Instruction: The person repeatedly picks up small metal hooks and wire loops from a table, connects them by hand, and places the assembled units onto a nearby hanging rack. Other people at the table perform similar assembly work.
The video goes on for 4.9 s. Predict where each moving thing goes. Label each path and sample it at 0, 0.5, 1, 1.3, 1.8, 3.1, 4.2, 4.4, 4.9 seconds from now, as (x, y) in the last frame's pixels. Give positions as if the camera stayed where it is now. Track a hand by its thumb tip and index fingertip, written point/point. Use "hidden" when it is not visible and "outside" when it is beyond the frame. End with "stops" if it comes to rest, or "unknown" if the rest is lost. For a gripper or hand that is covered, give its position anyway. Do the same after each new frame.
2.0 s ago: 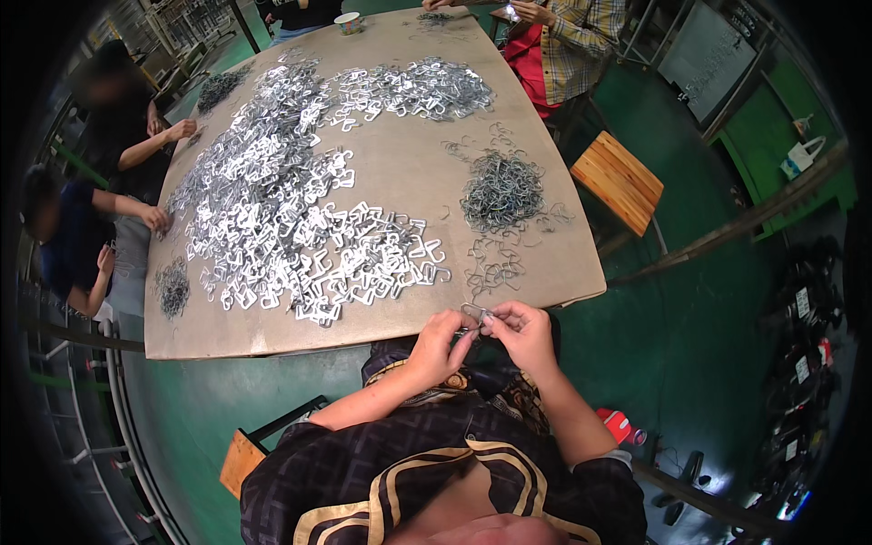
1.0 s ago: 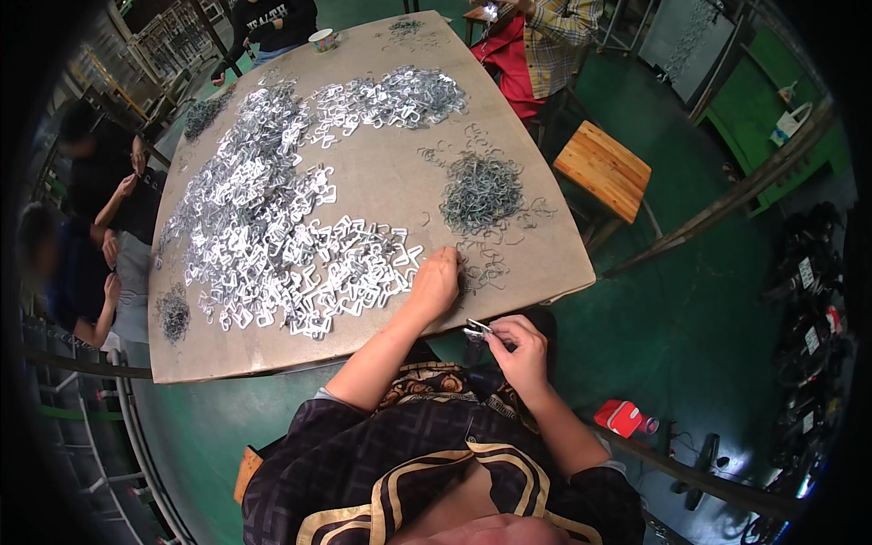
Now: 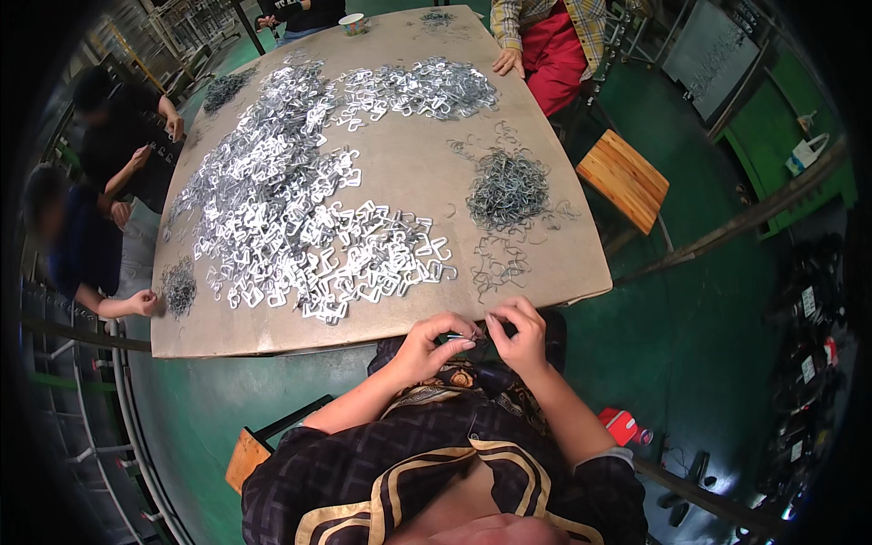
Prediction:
bunch of linked metal hooks and wire loops: (461, 337) (452, 346) (467, 331) (473, 331) (492, 329) (476, 330) (465, 336) (469, 333) (490, 329)
flat silver metal hook: (443, 272) (445, 273) (470, 312) (475, 320) hidden hidden hidden hidden hidden
flat silver metal hook: hidden hidden hidden hidden hidden (430, 290) (469, 312) (474, 320) hidden
left hand: (470, 345)/(468, 340) (466, 351)/(464, 346) (475, 337)/(472, 331) (469, 338)/(466, 331) (467, 280)/(471, 273) (476, 342)/(472, 332) (472, 345)/(469, 336) (474, 345)/(471, 336) (469, 316)/(470, 309)
right hand: (490, 318)/(491, 310) (441, 281)/(444, 263) (485, 320)/(483, 306) (492, 329)/(490, 317) (506, 333)/(506, 324) (493, 337)/(496, 319) (482, 321)/(488, 319) (482, 329)/(487, 325) (500, 333)/(505, 329)

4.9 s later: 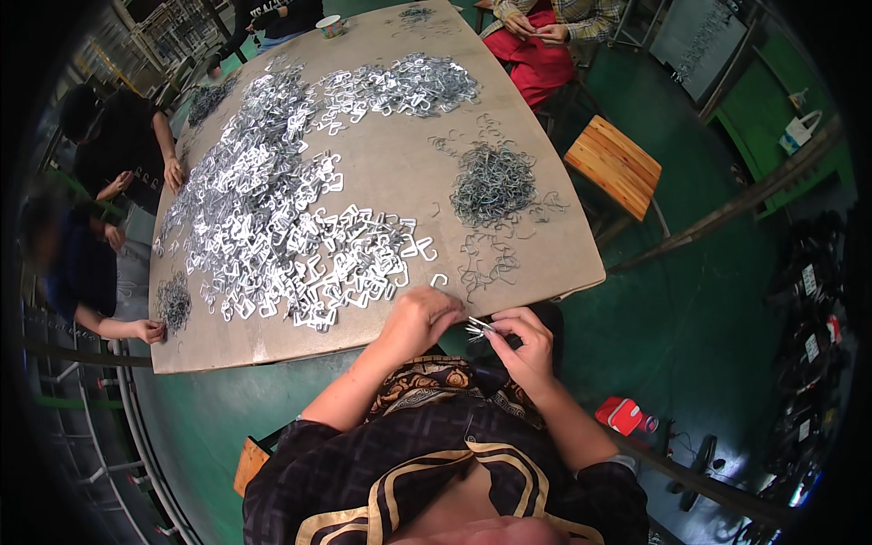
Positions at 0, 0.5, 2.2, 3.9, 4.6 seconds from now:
bunch of linked metal hooks and wire loops: (480, 328) (485, 336) (430, 323) (423, 289) (504, 339)
left hand: (457, 316)/(458, 310) (483, 263)/(481, 257) (430, 324)/(431, 321) (441, 294)/(441, 282) (447, 278)/(449, 273)
right hand: (490, 332)/(495, 328) (495, 340)/(501, 334) (409, 268)/(416, 266) (461, 299)/(458, 281) (512, 337)/(514, 323)

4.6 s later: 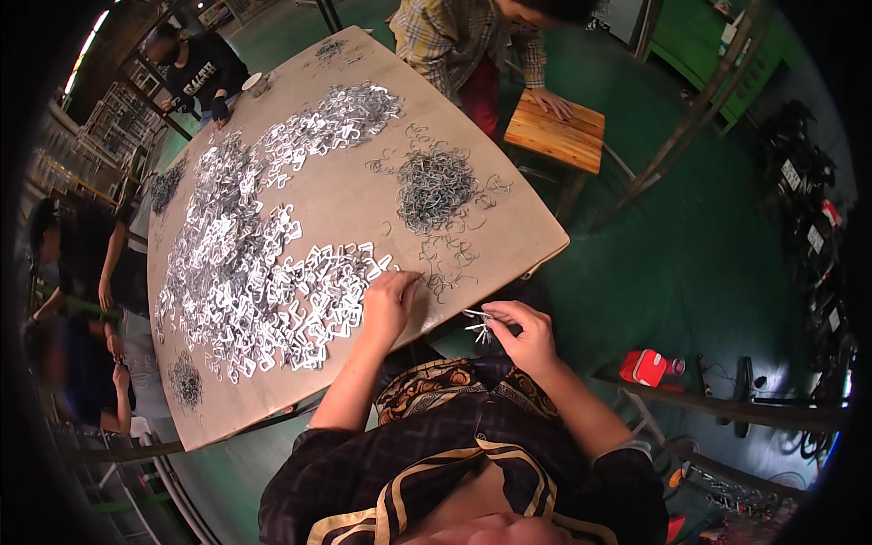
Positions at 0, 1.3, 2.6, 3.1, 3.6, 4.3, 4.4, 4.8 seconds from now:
bunch of linked metal hooks and wire loops: (481, 324) (466, 317) (455, 325) (451, 326) (448, 317) (443, 327) stops
left hand: (416, 282)/(417, 277) (454, 251)/(449, 250) (399, 263)/(396, 252) (402, 236)/(398, 232) (402, 255)/(399, 254) (445, 337)/(436, 330) (446, 339)/(437, 331) (441, 343)/(434, 337)
right hand: (489, 321)/(486, 306) (477, 319)/(473, 306) (466, 325)/(462, 311) (465, 325)/(461, 311) (459, 319)/(457, 295) (457, 329)/(452, 299) (457, 330)/(453, 300) (452, 334)/(446, 311)

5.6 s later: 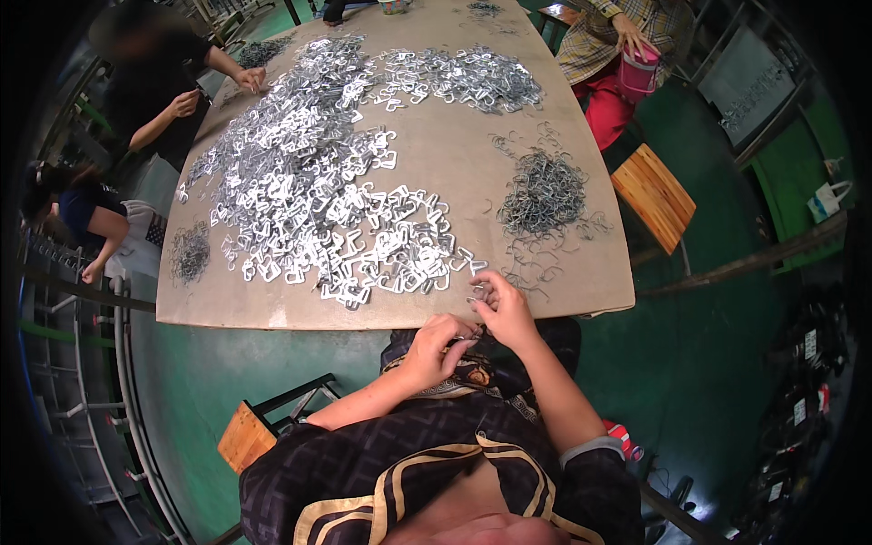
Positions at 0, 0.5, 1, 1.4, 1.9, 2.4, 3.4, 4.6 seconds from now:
bunch of linked metal hooks and wire loops: (463, 339) (486, 333) (505, 332) (516, 331) (510, 323) (482, 338) (486, 327) (505, 330)
flat silver metal hook: (480, 290) (492, 325) hidden hidden hidden hidden hidden hidden
flat silver metal hook: (477, 268) (477, 268) (477, 268) (477, 268) (477, 268) (477, 268) (494, 307) hidden
left hand: (467, 344)/(467, 338) (478, 345)/(479, 337) (492, 253)/(490, 247) (503, 230)/(499, 231) (502, 334)/(501, 323) (487, 345)/(483, 341) (492, 332)/(488, 328) (478, 224)/(476, 225)
right hand: (474, 305)/(474, 284) (500, 332)/(502, 301) (519, 339)/(521, 319) (524, 338)/(529, 316) (514, 333)/(528, 309) (500, 299)/(506, 274) (506, 314)/(507, 304) (516, 332)/(519, 323)

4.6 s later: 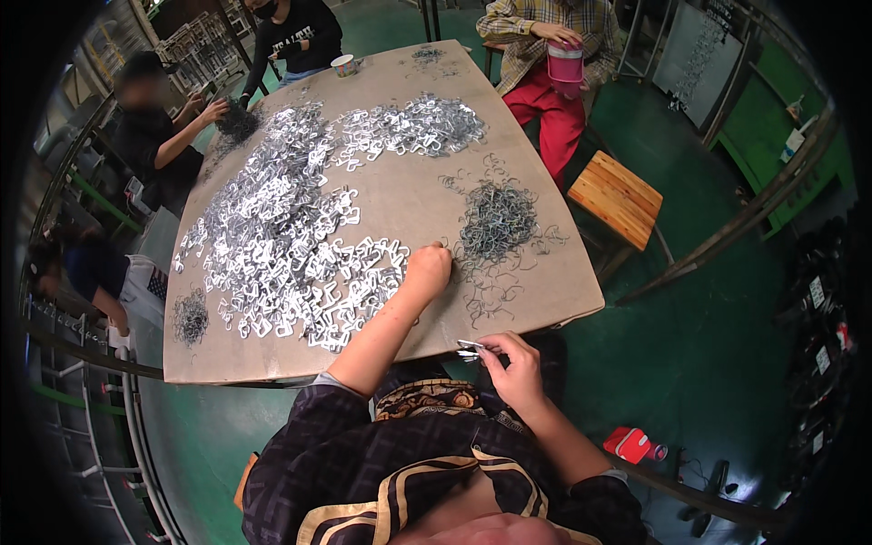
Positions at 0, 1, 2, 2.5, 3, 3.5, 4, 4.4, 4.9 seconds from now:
bunch of linked metal hooks and wire loops: (471, 350) (482, 340) (465, 359) (458, 373) stops
left hand: (442, 261)/(441, 262) (477, 343)/(474, 335) (473, 371)/(469, 364) (468, 383)/(462, 376) (473, 384)/(468, 374) (473, 380)/(468, 370) stops
right hand: (482, 350)/(483, 342) (490, 346)/(500, 322) (489, 323)/(493, 303) (427, 291)/(420, 276) (445, 290)/(442, 283) (453, 295)/(451, 279) (440, 297)/(440, 288) (452, 295)/(447, 285) (453, 291)/(448, 283)

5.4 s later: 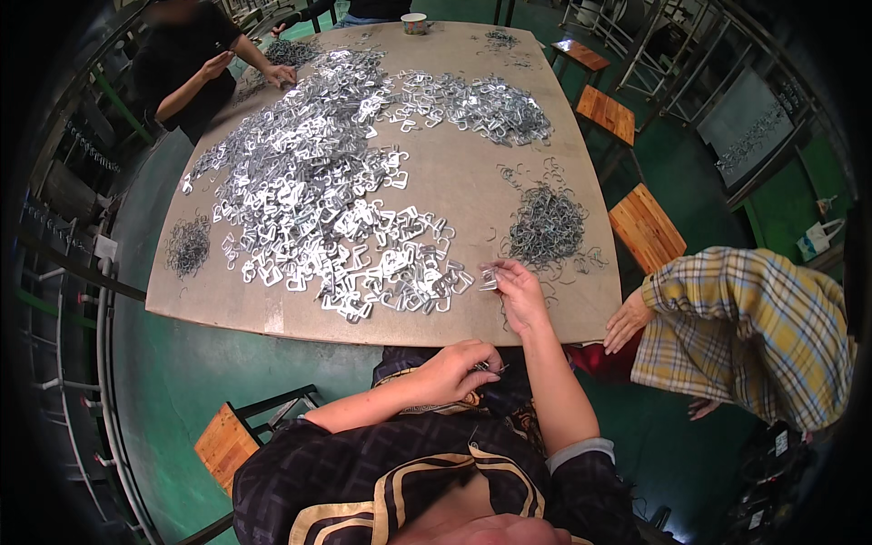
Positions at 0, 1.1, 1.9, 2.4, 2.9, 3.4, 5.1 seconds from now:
bunch of linked metal hooks and wire loops: (485, 367) (483, 363) (477, 360) (486, 354) (504, 350) (510, 354) (555, 354)
flat silver metal hook: (489, 278) (480, 297) (493, 292) (505, 330) (506, 338) hidden hidden
left hand: (494, 380)/(492, 369) (492, 377)/(490, 366) (485, 374)/(482, 362) (496, 364)/(493, 353) (498, 360)/(497, 351) (489, 285)/(489, 281) (553, 348)/(557, 346)
right hand: (492, 275)/(492, 263) (483, 304)/(476, 292) (495, 293)/(492, 285) (517, 332)/(515, 322) (517, 354)/(524, 347) (527, 362)/(534, 356) (556, 362)/(575, 352)

